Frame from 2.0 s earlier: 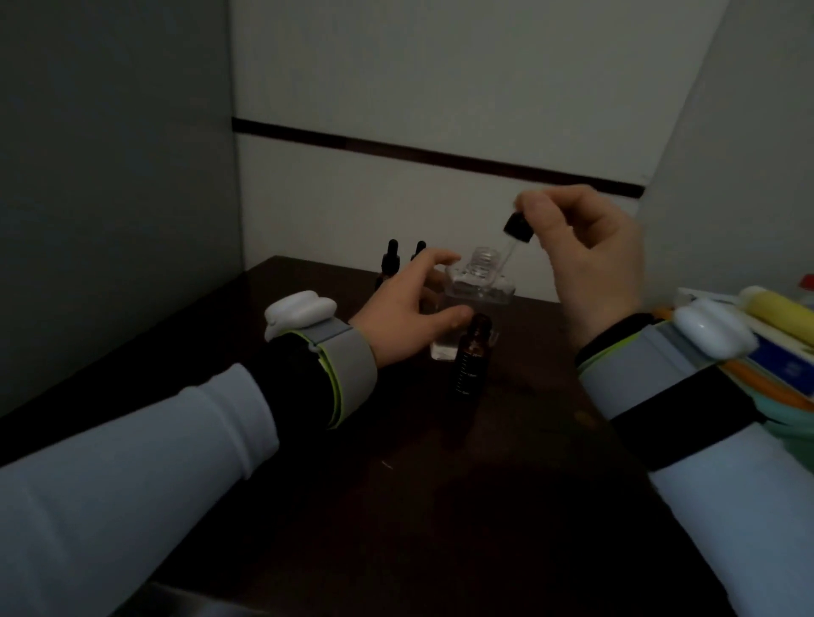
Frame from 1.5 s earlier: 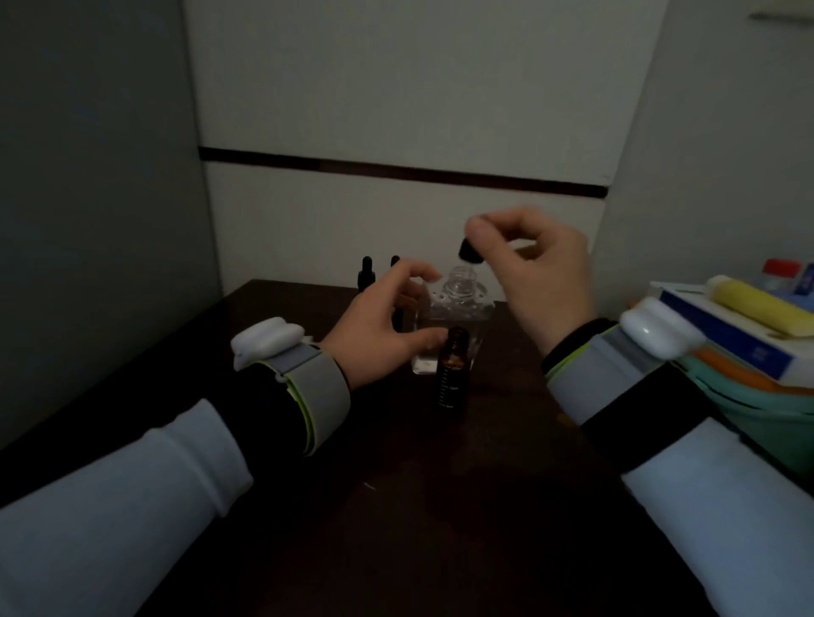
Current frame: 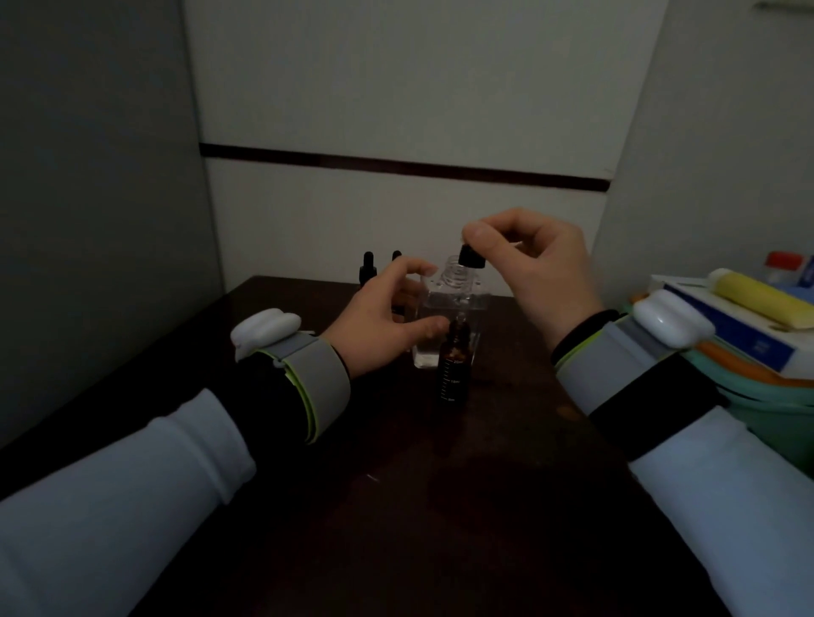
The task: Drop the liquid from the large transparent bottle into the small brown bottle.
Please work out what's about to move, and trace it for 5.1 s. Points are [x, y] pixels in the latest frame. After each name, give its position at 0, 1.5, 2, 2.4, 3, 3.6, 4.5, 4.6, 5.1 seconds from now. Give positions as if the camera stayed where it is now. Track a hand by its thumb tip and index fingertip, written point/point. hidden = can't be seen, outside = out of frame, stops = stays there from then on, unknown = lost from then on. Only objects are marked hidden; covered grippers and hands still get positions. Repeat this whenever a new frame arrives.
black-capped glass dropper: [472, 258] [464, 259] [462, 264] [467, 260] [467, 261] [494, 225] [467, 268] [468, 265] [502, 207]
right hand: [463, 225]/[467, 233] [459, 228]/[466, 231] [449, 238]/[451, 226] [462, 232]/[447, 234] [462, 235]/[455, 236] [501, 189]/[484, 194] [458, 236]/[448, 239] [461, 233]/[451, 237] [517, 169]/[508, 159]

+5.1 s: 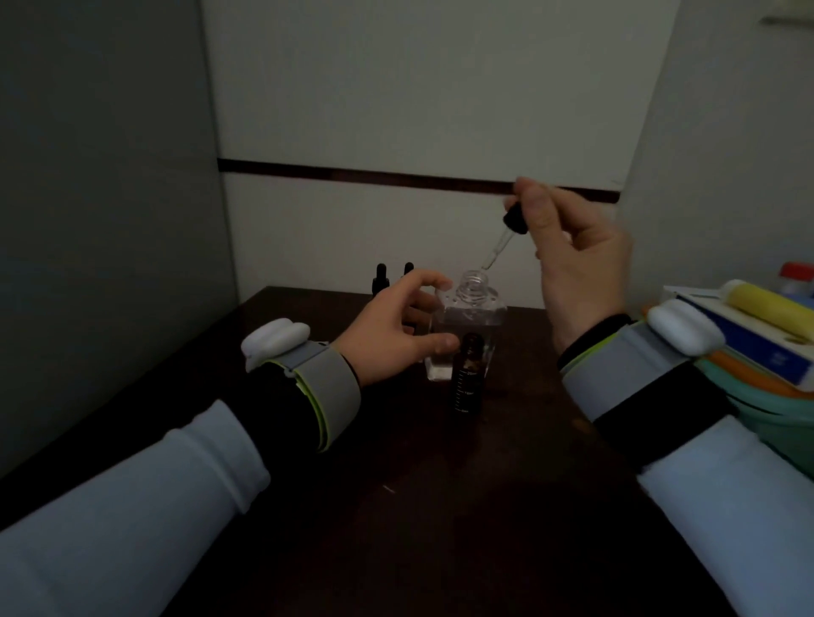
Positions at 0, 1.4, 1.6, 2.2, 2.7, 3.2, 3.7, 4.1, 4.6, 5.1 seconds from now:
black-capped glass dropper: [515, 221] [513, 228] [505, 244] [490, 268] [487, 272] [531, 212] [479, 273] [477, 273] [483, 267] [489, 265]
left hand: [457, 339]/[454, 285] [458, 335]/[454, 283] [457, 333]/[453, 279] [456, 332]/[453, 279] [457, 332]/[453, 279] [458, 336]/[455, 286] [460, 339]/[457, 287] [460, 338]/[457, 286] [458, 337]/[456, 283] [447, 333]/[438, 268]
right hand: [530, 185]/[522, 175] [527, 190]/[516, 189] [510, 205]/[500, 210] [486, 235]/[476, 238] [481, 236]/[470, 244] [549, 177]/[543, 161] [471, 242]/[466, 244] [471, 244]/[463, 247] [481, 236]/[472, 242] [488, 232]/[478, 236]

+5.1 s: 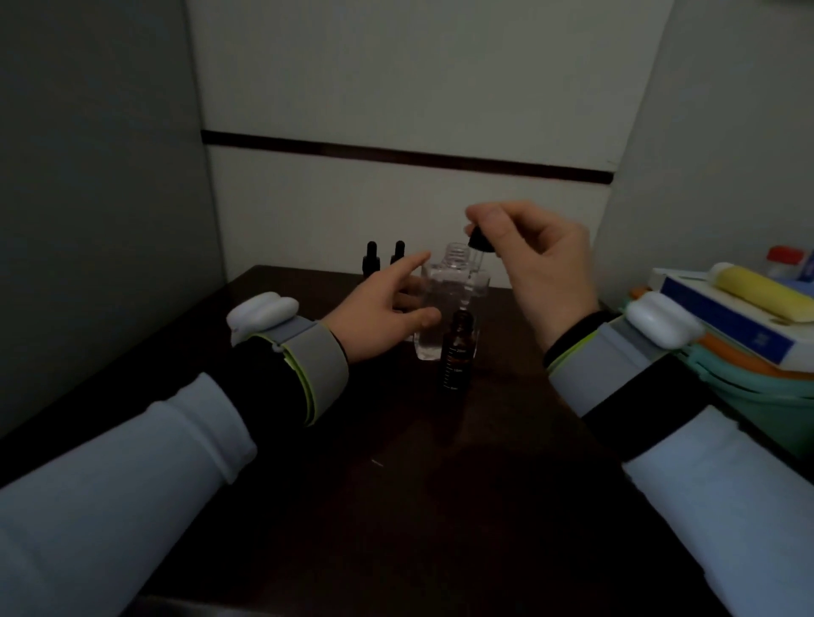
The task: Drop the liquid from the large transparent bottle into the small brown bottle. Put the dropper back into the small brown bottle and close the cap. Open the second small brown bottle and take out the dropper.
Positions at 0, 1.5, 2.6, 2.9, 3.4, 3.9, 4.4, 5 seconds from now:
small brown bottle: [459, 352] [414, 365] [405, 367] [402, 366] [408, 337] [315, 269] [332, 302] [332, 302]
black-capped glass dropper: [481, 242] [446, 317] [452, 335] [450, 337] [457, 313] [320, 227] [333, 259] [333, 259]
small brown bottle: [369, 277] [369, 277] [369, 277] [369, 277] [369, 277] [369, 277] [369, 277] [378, 293]
left hand: [438, 312]/[430, 247] [428, 369]/[440, 360] [420, 372]/[440, 360] [428, 376]/[444, 361] [435, 344]/[437, 334] [342, 270]/[327, 251] [370, 259]/[329, 206] [384, 215]/[390, 206]
right hand: [480, 208]/[470, 212] [441, 325]/[428, 307] [433, 320]/[433, 325] [433, 329]/[439, 335] [434, 304]/[452, 326] [425, 314]/[428, 316] [414, 331]/[414, 340] [414, 318]/[412, 328]

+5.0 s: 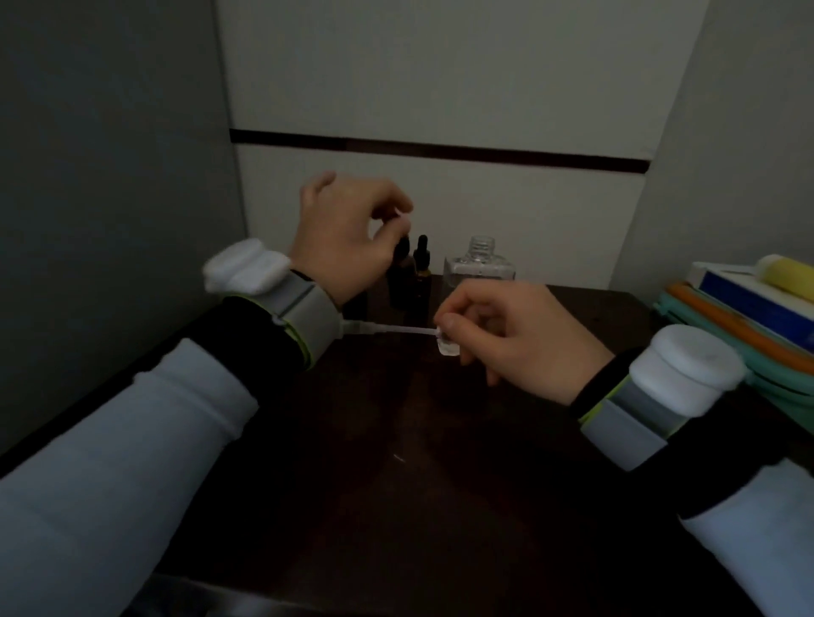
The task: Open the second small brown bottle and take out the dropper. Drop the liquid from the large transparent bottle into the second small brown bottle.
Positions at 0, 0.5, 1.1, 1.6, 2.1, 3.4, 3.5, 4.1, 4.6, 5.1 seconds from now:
small brown bottle: [401, 286] [451, 347] [474, 338] [450, 351] [451, 349] [474, 362] stops
black-capped glass dropper: [402, 246] [464, 295] [480, 281] [481, 297] [474, 291] [490, 213] [482, 232] stops
left hand: [407, 208]/[413, 199] [491, 277]/[482, 268] [498, 354]/[495, 337] [476, 341]/[485, 354] [470, 342]/[491, 344] [444, 262]/[445, 282] [443, 264]/[448, 277] [441, 280]/[449, 270] [443, 287]/[449, 278] [449, 289]/[454, 285]
right hand: [437, 313]/[435, 323] [439, 309]/[438, 305] [462, 283]/[481, 309] [475, 270]/[450, 290] [470, 271]/[462, 275] [491, 181]/[488, 180] [476, 203]/[476, 207] [478, 203]/[476, 213] stops

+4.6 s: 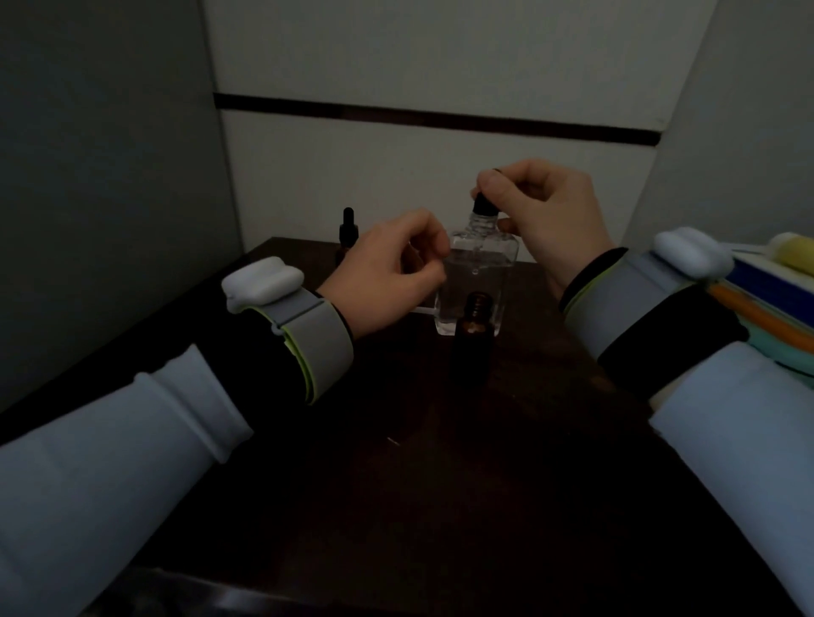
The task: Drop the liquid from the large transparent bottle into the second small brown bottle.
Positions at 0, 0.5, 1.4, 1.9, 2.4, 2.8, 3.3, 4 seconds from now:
black-capped glass dropper: [487, 204] [487, 204] [496, 239] [487, 250] [568, 162] [577, 154] [501, 220] [503, 222]
left hand: [441, 262]/[448, 252] [448, 264]/[453, 260] [492, 331]/[494, 315] [497, 330]/[492, 315] [458, 231]/[462, 229] [476, 278]/[476, 215] [476, 290]/[485, 221] [476, 289]/[486, 219]
right hand: [480, 172]/[482, 181] [482, 174]/[480, 184] [490, 201]/[492, 213] [477, 215]/[476, 223] [589, 117]/[580, 121] [608, 111]/[600, 107] [496, 185]/[502, 188] [499, 188]/[500, 192]

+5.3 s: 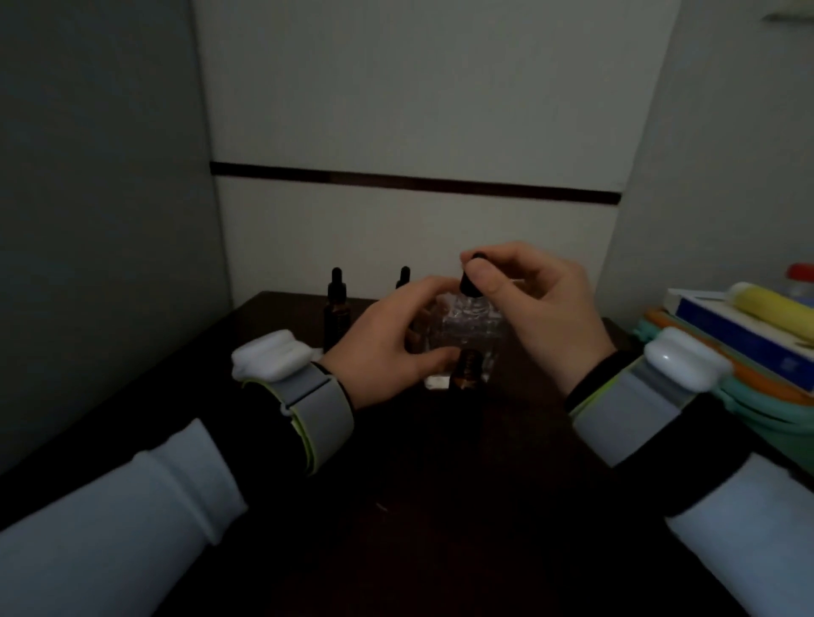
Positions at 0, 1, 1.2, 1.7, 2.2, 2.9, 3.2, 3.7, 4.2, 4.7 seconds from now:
black-capped glass dropper: [473, 282] [494, 262] [529, 233] [484, 287] [480, 293] [509, 247] [482, 285] [484, 286] [482, 286] [508, 259]
right hand: [466, 262]/[463, 253] [496, 229]/[494, 230] [542, 192]/[532, 195] [477, 253]/[477, 258] [471, 260]/[470, 266] [520, 215]/[516, 202] [476, 257]/[474, 255] [477, 252]/[481, 258] [474, 256]/[475, 262] [512, 217]/[504, 222]

